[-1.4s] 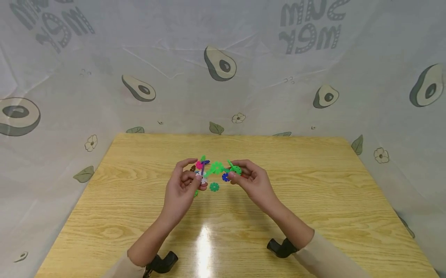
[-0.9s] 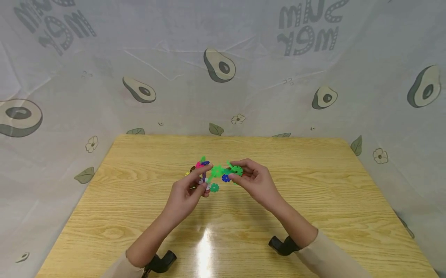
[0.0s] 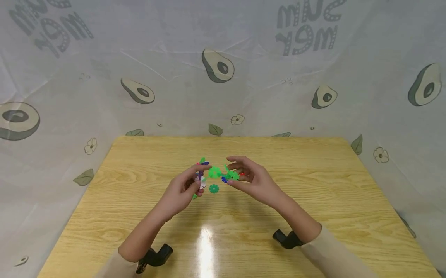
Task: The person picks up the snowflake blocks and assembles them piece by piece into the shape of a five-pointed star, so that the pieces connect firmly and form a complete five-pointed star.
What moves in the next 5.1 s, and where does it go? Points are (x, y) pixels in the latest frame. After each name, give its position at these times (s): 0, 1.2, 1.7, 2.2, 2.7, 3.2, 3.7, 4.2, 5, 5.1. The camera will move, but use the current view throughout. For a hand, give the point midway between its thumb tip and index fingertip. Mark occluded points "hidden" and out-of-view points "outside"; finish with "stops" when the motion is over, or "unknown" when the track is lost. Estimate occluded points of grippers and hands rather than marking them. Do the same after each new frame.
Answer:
snowflake block assembly with green, white and purple pieces: (215, 173) (207, 168) (196, 166) (193, 169) (194, 169) (199, 170) (203, 171) (202, 169) (199, 170) (203, 170)
teal snowflake block: (214, 188) (214, 188) (214, 188) (212, 188) (214, 191) (223, 168) (216, 171) stops
left hand: (211, 174) (220, 174) (210, 171) (207, 175) (206, 174) (209, 178) stops
right hand: (231, 171) (218, 182) (227, 187) (214, 188) (216, 191) (225, 171) (219, 173) (218, 174) stops

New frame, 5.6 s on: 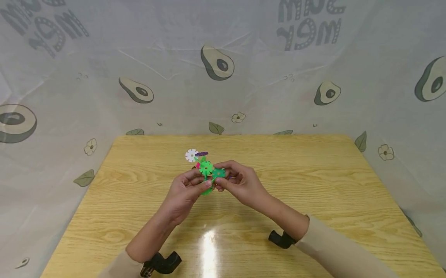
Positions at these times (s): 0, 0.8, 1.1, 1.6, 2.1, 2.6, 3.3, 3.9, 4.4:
snowflake block assembly with green, white and purple pieces: (206, 168) (194, 166) (188, 164) (186, 164) (187, 165) (186, 164) (185, 166) (190, 166) (195, 168)
teal snowflake block: (219, 174) (206, 172) (201, 169) (198, 171) (201, 168) (199, 168) (197, 171) (201, 173) (206, 176)
yellow and green snowflake block cluster: (195, 194) (195, 194) (195, 194) (195, 194) (195, 194) (191, 195) (193, 188) (216, 173) (217, 176)
left hand: (215, 177) (203, 174) (199, 172) (196, 171) (199, 171) (197, 169) (195, 171) (200, 172) (206, 173)
right hand: (219, 175) (237, 176) (236, 185) (227, 186) (207, 191) (193, 194) (196, 192) (221, 175) (224, 171)

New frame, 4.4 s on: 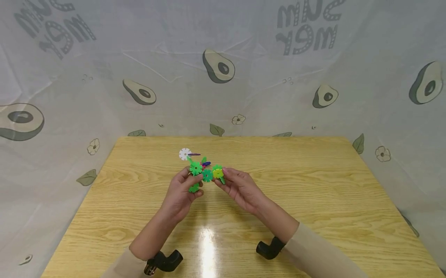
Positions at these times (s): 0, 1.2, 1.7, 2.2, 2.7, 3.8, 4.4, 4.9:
snowflake block assembly with green, white and purple pieces: (196, 168) (193, 165) (192, 163) (191, 163) (194, 160) (198, 164) (199, 156) (191, 155)
teal snowflake block: (207, 175) (205, 173) (204, 172) (204, 171) (205, 167) (205, 177) (203, 168) (194, 165)
yellow and green snowflake block cluster: (219, 174) (219, 174) (217, 173) (217, 170) (219, 168) (216, 186) (214, 181) (204, 179)
left hand: (207, 172) (204, 168) (203, 165) (202, 165) (205, 162) (206, 168) (219, 172) (211, 171)
right hand: (225, 170) (219, 171) (218, 170) (217, 169) (219, 167) (220, 185) (218, 181) (245, 176)

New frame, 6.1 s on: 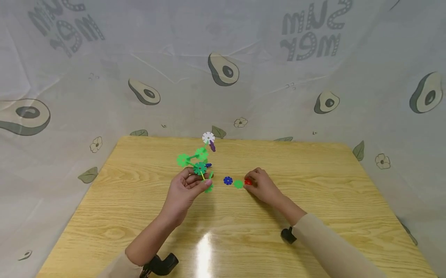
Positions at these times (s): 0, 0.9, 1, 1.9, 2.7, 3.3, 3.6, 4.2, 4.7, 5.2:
snowflake block assembly with green, white and purple pieces: (199, 158) (202, 161) (204, 160) (210, 160) (211, 159) (214, 159) (214, 160) (216, 161) (214, 158) (215, 150)
teal snowflake block: (200, 168) (203, 171) (204, 171) (210, 170) (211, 170) (212, 170) (212, 172) (213, 172) (211, 168) (213, 160)
yellow and green snowflake block cluster: (208, 184) (209, 187) (210, 186) (217, 187) (218, 188) (219, 188) (219, 188) (218, 188) (215, 187) (217, 178)
red snowflake block: (248, 182) (251, 185) (250, 183) (230, 166) (227, 169) (229, 170) (230, 173) (228, 176) (225, 171) (227, 163)
left hand: (212, 178) (214, 180) (215, 180) (222, 180) (223, 180) (224, 180) (224, 182) (224, 182) (222, 178) (224, 166)
right hand: (249, 183) (253, 185) (251, 183) (231, 168) (229, 170) (230, 172) (230, 174) (229, 176) (228, 172) (230, 163)

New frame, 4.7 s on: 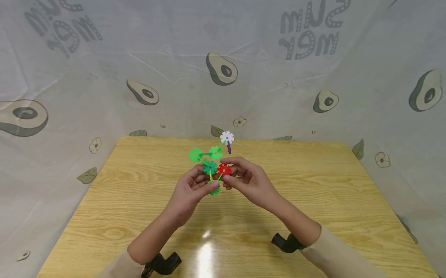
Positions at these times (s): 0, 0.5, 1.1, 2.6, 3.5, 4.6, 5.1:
snowflake block assembly with green, white and purple pieces: (213, 157) (214, 149) (211, 151) (188, 151) (189, 151) (198, 153) (201, 155)
teal snowflake block: (210, 168) (212, 159) (207, 160) (185, 160) (185, 160) (194, 162) (196, 164)
yellow and green snowflake block cluster: (215, 186) (216, 177) (210, 179) (189, 177) (189, 177) (197, 181) (197, 181)
red snowflake block: (224, 170) (225, 162) (220, 164) (197, 162) (198, 161) (207, 166) (208, 169)
pink, blue and green snowflake block cluster: (207, 165) (207, 165) (207, 165) (207, 165) (205, 160) (222, 162) (224, 164)
left hand: (222, 177) (223, 165) (219, 167) (197, 164) (198, 163) (207, 168) (209, 170)
right hand: (227, 171) (229, 162) (237, 167) (214, 174) (208, 165) (228, 166) (225, 166)

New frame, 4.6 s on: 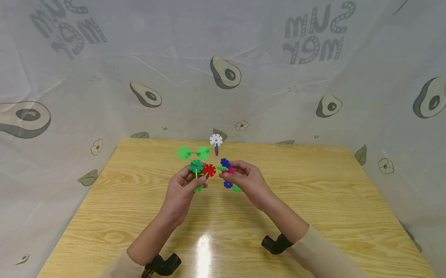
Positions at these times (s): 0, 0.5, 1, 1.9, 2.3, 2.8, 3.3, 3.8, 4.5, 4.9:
snowflake block assembly with green, white and purple pieces: (201, 157) (204, 159) (200, 157) (196, 159) (197, 162) (199, 164) (198, 168) (194, 168) (206, 162) (210, 155)
teal snowflake block: (197, 166) (199, 167) (195, 166) (190, 167) (190, 170) (191, 171) (190, 175) (186, 173) (197, 166) (201, 157)
yellow and green snowflake block cluster: (199, 185) (199, 185) (195, 183) (189, 183) (188, 187) (190, 188) (188, 191) (185, 190) (190, 182) (189, 169)
red snowflake block: (209, 170) (211, 173) (206, 171) (202, 174) (200, 178) (201, 179) (198, 183) (196, 181) (204, 178) (206, 170)
pink, blue and green snowflake block cluster: (226, 168) (228, 170) (224, 171) (220, 176) (218, 183) (217, 186) (213, 189) (210, 190) (221, 189) (220, 185)
left hand: (209, 172) (211, 174) (209, 170) (205, 170) (204, 174) (205, 174) (203, 177) (200, 175) (204, 169) (210, 170)
right hand: (230, 170) (228, 170) (223, 171) (218, 174) (216, 184) (217, 184) (215, 188) (212, 188) (220, 187) (220, 182)

